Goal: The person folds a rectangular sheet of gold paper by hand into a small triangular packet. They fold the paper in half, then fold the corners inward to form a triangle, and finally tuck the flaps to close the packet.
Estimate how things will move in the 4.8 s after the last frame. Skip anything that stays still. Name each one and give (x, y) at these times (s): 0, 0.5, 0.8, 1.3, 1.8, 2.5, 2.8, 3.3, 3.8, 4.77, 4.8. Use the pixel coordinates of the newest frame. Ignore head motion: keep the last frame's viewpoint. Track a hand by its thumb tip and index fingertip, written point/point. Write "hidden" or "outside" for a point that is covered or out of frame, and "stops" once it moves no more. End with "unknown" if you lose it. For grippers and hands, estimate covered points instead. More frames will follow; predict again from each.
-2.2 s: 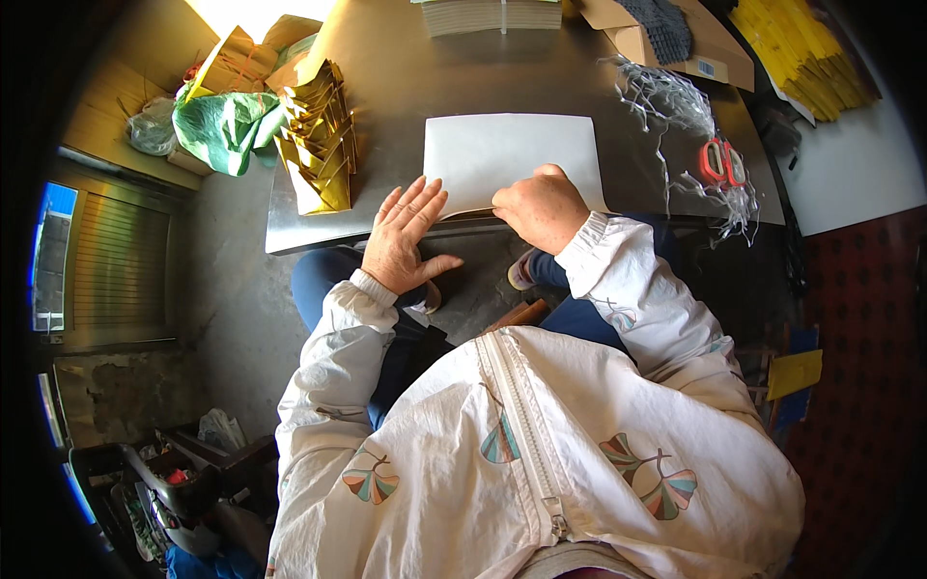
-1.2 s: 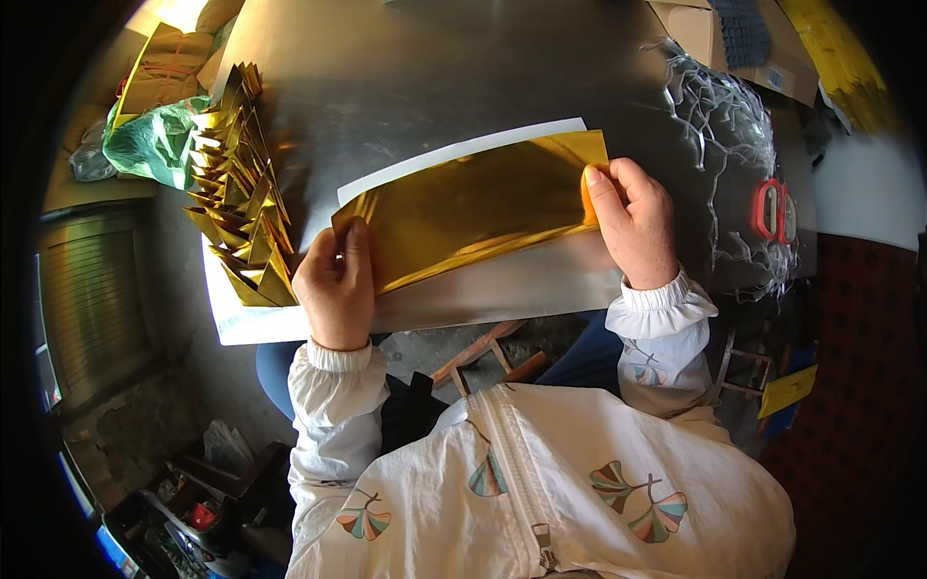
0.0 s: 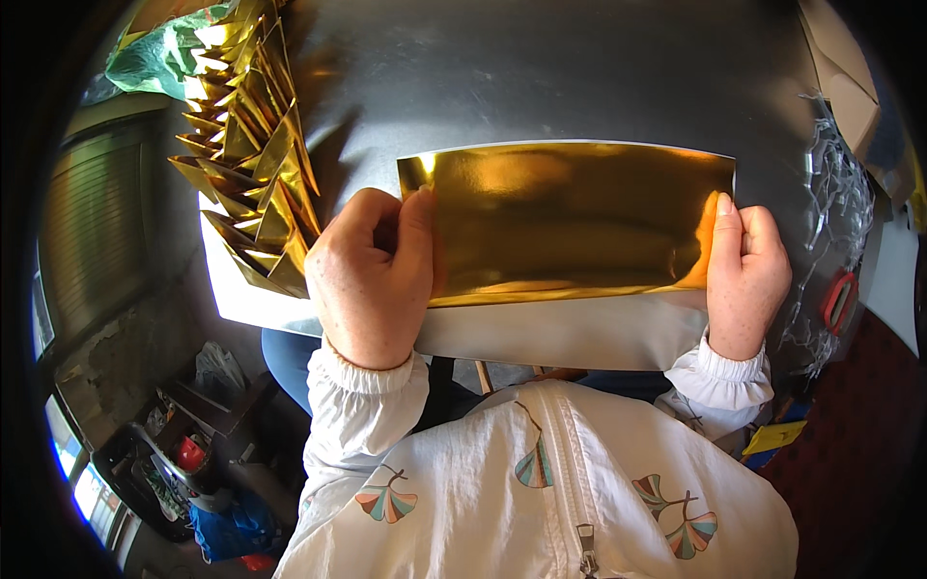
gold foil paper sheet with white backing: (568, 220) (566, 219) (566, 219) (563, 218) (558, 202) (549, 188) (552, 196) (585, 199) (578, 191) (621, 250) (618, 252)
left hand: (420, 196)/(405, 227) (423, 196)/(407, 235) (426, 193)/(407, 236) (421, 186)/(400, 225) (432, 186)/(395, 188) unknown
right hand: (725, 197)/(730, 233) (728, 198)/(730, 231) (728, 197)/(732, 230) (711, 197)/(710, 143) (676, 187)/(629, 144) (669, 184)/(627, 141) (649, 185)/(619, 142) (495, 247)/(528, 163) (677, 251)/(727, 210) (520, 341)/(528, 280) (523, 338)/(526, 284)

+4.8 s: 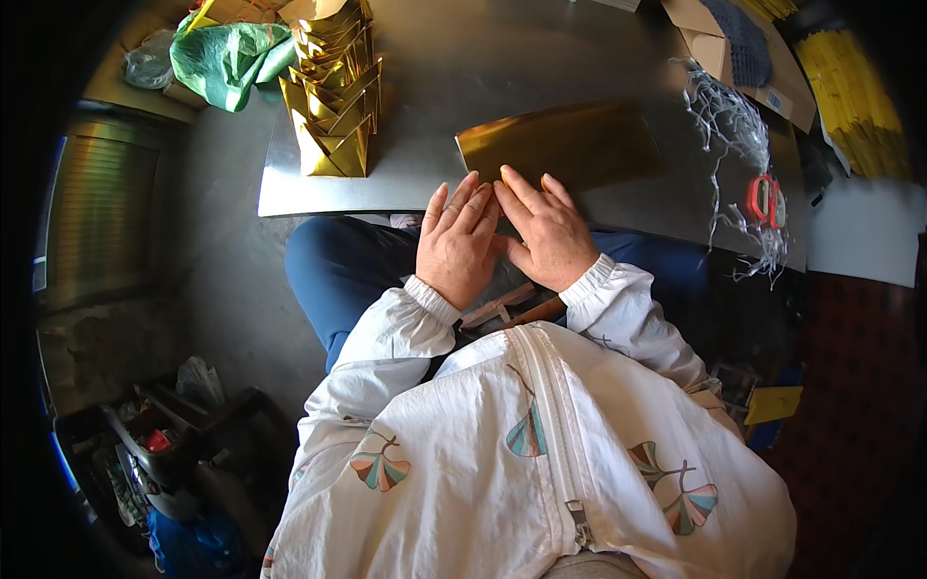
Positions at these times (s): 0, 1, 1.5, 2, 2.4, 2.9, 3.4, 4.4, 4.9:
gold foil paper sheet with white backing: (559, 151) (562, 129) (553, 132) (554, 132) (561, 135) (562, 135) (561, 133) (559, 173) (561, 175)
left hand: (491, 236)/(494, 187) (484, 227)/(471, 155) (517, 244)/(511, 172) (512, 247)/(508, 172) (510, 247)/(505, 173) (506, 249)/(503, 172) (511, 237)/(506, 167) (524, 161)/(494, 115) (508, 141)/(518, 82)
right hand: (505, 234)/(503, 179) (535, 130)/(548, 135) (537, 130)/(551, 135) (538, 131)/(551, 135) (536, 131)/(551, 136) (535, 128)/(551, 138) (531, 128)/(548, 136) (592, 237)/(608, 194) (615, 227)/(604, 214)

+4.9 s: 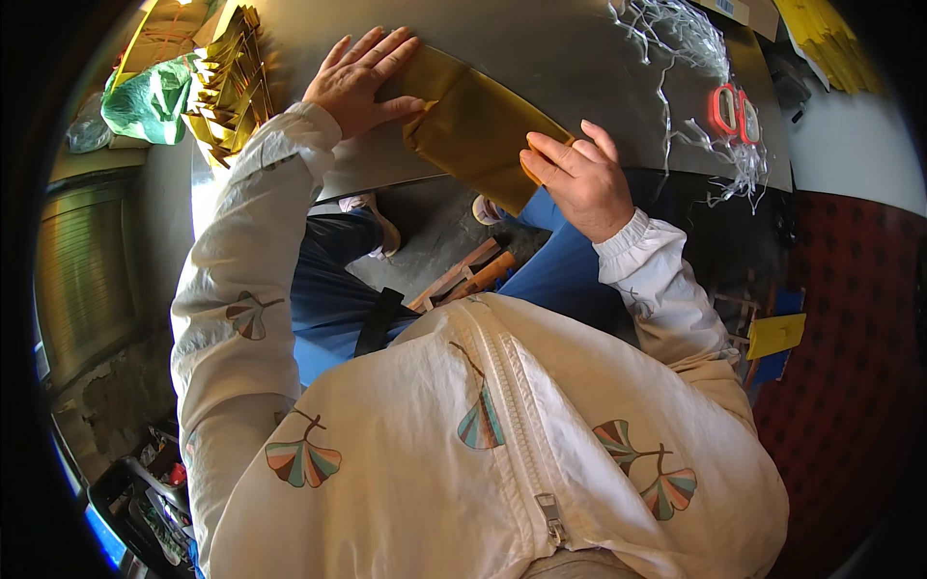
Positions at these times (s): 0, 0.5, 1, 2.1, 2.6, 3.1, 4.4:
gold foil paper sheet with white backing: (475, 123) (453, 112) (429, 100) (423, 96) (423, 101) (427, 103) (428, 105)
left hand: (414, 101)/(413, 38) (432, 74)/(484, 13) (447, 72)/(533, 2) (450, 213)/(407, 142) (458, 222)/(407, 146) (458, 229)/(406, 154) (453, 217)/(405, 155)
right hand: (547, 167)/(529, 155) (511, 159)/(506, 151) (408, 115)/(420, 113) (405, 98)/(414, 88) (403, 93)/(417, 89) (399, 96)/(419, 97) (406, 88)/(417, 87)

